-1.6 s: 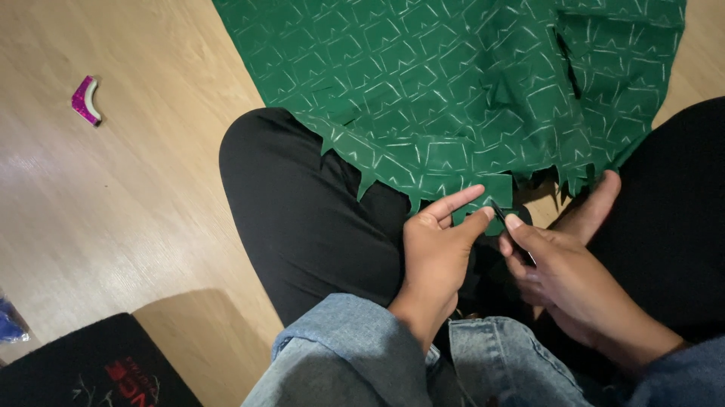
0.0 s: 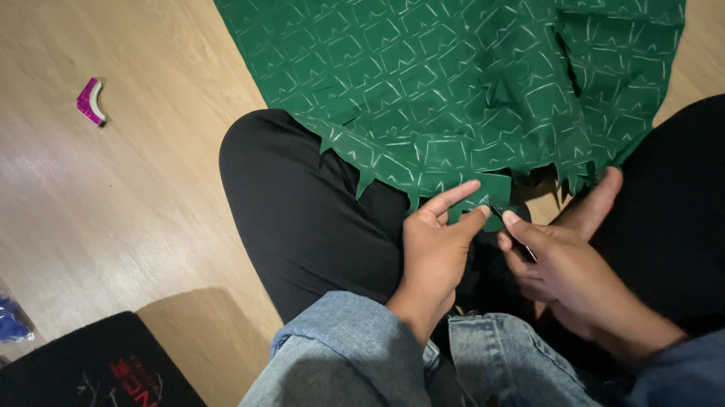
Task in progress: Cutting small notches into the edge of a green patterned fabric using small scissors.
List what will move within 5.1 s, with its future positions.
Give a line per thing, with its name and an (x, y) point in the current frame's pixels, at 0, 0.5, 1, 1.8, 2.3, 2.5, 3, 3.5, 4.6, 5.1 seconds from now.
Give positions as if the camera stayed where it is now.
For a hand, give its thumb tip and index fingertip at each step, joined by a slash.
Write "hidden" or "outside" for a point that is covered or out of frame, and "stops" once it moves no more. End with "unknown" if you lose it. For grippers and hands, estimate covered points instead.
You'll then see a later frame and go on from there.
small black scissors: (510, 228) hidden hidden (499, 205) (498, 207) (497, 204) hidden hidden hidden hidden
left hand: (487, 209)/(479, 181) (485, 208)/(478, 186) (482, 216)/(480, 185) (483, 217)/(481, 186) (484, 217)/(480, 187) (484, 217)/(481, 186) (482, 223)/(486, 190) stops
right hand: (522, 219)/(507, 250) (522, 223)/(513, 261) (505, 193)/(518, 229) (503, 200)/(518, 233) (502, 201)/(516, 235) (499, 200)/(519, 231) (496, 207)/(529, 225) (496, 211)/(522, 224) (492, 213)/(520, 226) (490, 212)/(515, 228)

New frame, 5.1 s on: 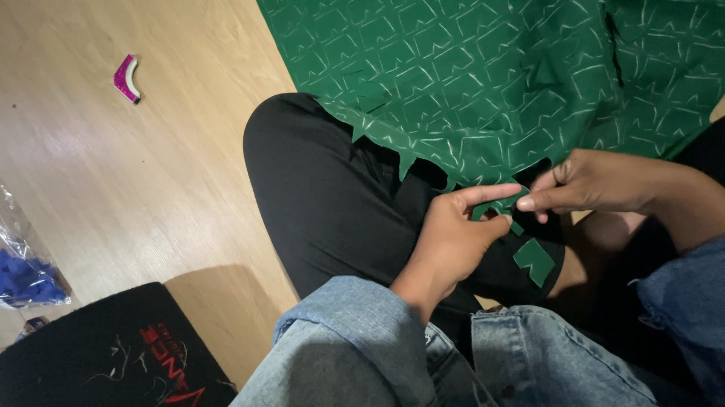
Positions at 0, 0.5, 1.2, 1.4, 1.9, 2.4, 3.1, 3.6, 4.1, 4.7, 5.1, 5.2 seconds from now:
small black scissors: hidden hidden hidden hidden (553, 190) (550, 211) (557, 209) hidden hidden (566, 224) (574, 219) (575, 218)
left hand: (511, 218)/(521, 188) (511, 219)/(522, 189) (508, 225)/(524, 185) (511, 223)/(523, 183) (510, 215)/(523, 186) (515, 212)/(523, 189) (515, 214)/(523, 183) (513, 202)/(523, 184) (515, 209)/(523, 178) stops
right hand: (521, 206)/(546, 224) (522, 208)/(546, 223) (540, 203)/(563, 226) (549, 197)/(566, 228) (550, 174)/(551, 226) (549, 200)/(538, 248) (557, 196)/(537, 236) (565, 205)/(544, 233) (548, 212)/(546, 250) (561, 208)/(543, 242) (571, 200)/(550, 243) (571, 198)/(550, 243)

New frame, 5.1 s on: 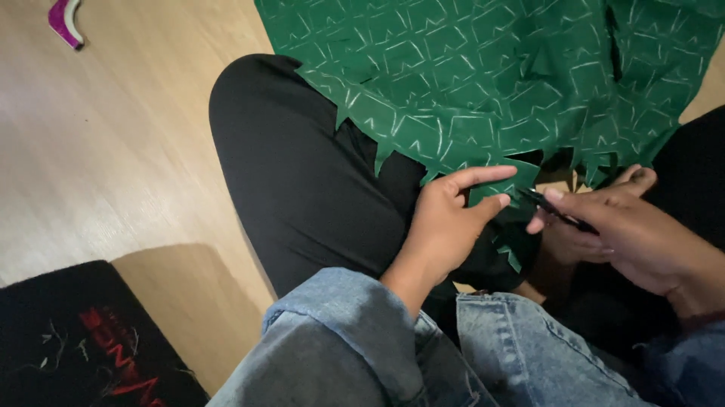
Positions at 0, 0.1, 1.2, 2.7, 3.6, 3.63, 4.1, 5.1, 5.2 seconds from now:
small black scissors: (553, 209) (554, 208) (513, 200) (511, 198) (507, 196) (508, 196) (505, 195) (581, 161) (575, 156)
left hand: (508, 195)/(516, 169) (506, 195)/(517, 170) (505, 199)/(516, 161) (501, 192)/(512, 157) (502, 195)/(511, 158) (502, 195)/(511, 158) (502, 196)/(512, 158) (505, 185)/(515, 162) (504, 181)/(513, 164)
right hand: (552, 191)/(527, 232) (552, 189)/(527, 232) (522, 195)/(522, 231) (519, 191)/(520, 228) (513, 191)/(513, 227) (515, 191)/(513, 228) (511, 190)/(511, 226) (590, 130)/(544, 175) (581, 128)/(540, 164)

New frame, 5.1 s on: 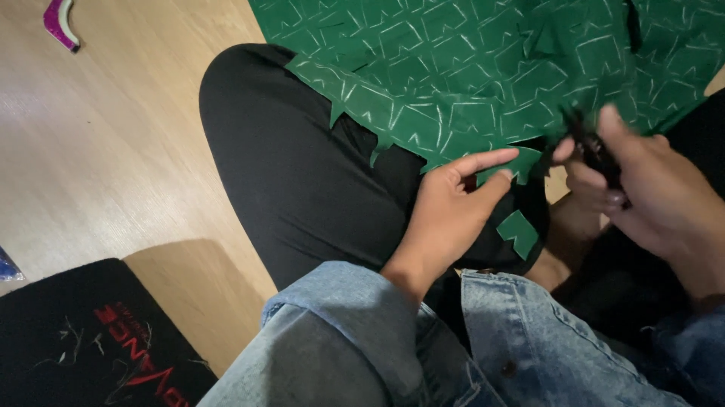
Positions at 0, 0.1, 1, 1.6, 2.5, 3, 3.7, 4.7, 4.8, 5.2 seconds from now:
small black scissors: (591, 147) (585, 141) (576, 134) (569, 136) (544, 146) (536, 156) (533, 157) (552, 151) (555, 152) (536, 133)
left hand: (509, 176)/(519, 151) (507, 172)/(518, 153) (507, 198)/(517, 174) (535, 217)/(535, 190) (498, 166)/(490, 141) (488, 160)/(485, 139) (496, 164)/(503, 136) (499, 165)/(499, 133) (502, 169)/(497, 133) (500, 173)/(499, 132)
right hand: (601, 113)/(552, 163) (592, 111)/(548, 151) (549, 151)/(583, 162) (543, 157)/(557, 165) (513, 164)/(516, 166) (505, 175)/(514, 184) (505, 176)/(508, 188) (547, 137)/(520, 171) (560, 124)/(524, 171) (527, 147)/(528, 147)

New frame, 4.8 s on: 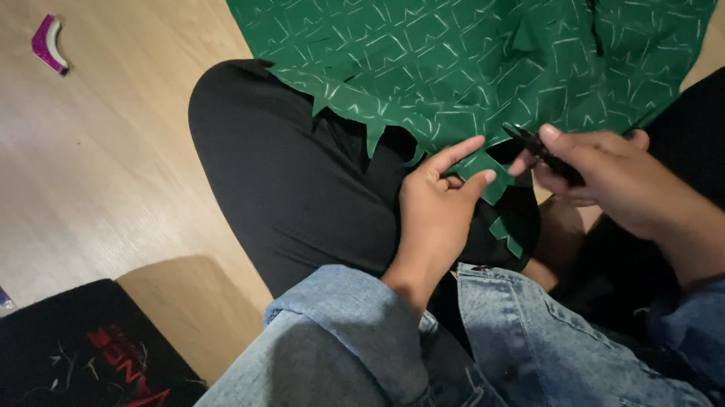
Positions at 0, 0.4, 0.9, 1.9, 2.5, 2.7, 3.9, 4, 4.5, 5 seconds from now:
green patterned fabric: (473, 57) (475, 64) (475, 60) (474, 62) (474, 62) (475, 61) (484, 36) stops
small black scissors: (542, 153) (523, 135) (500, 145) (493, 153) (493, 153) hidden hidden hidden hidden hidden
left hand: (491, 171)/(484, 137) (490, 176)/(486, 136) (490, 176)/(488, 134) (491, 178)/(493, 136) (490, 179)/(493, 137) (491, 180)/(493, 138) (486, 185)/(490, 143) (487, 184)/(490, 143) (488, 188)/(494, 145) (485, 189)/(492, 146)
right hand: (545, 126)/(513, 172) (514, 149)/(516, 149) (506, 144)/(512, 171) (495, 154)/(519, 179) (496, 156)/(517, 176) (492, 158)/(512, 180) (484, 164)/(509, 185) (484, 164)/(507, 187) stops

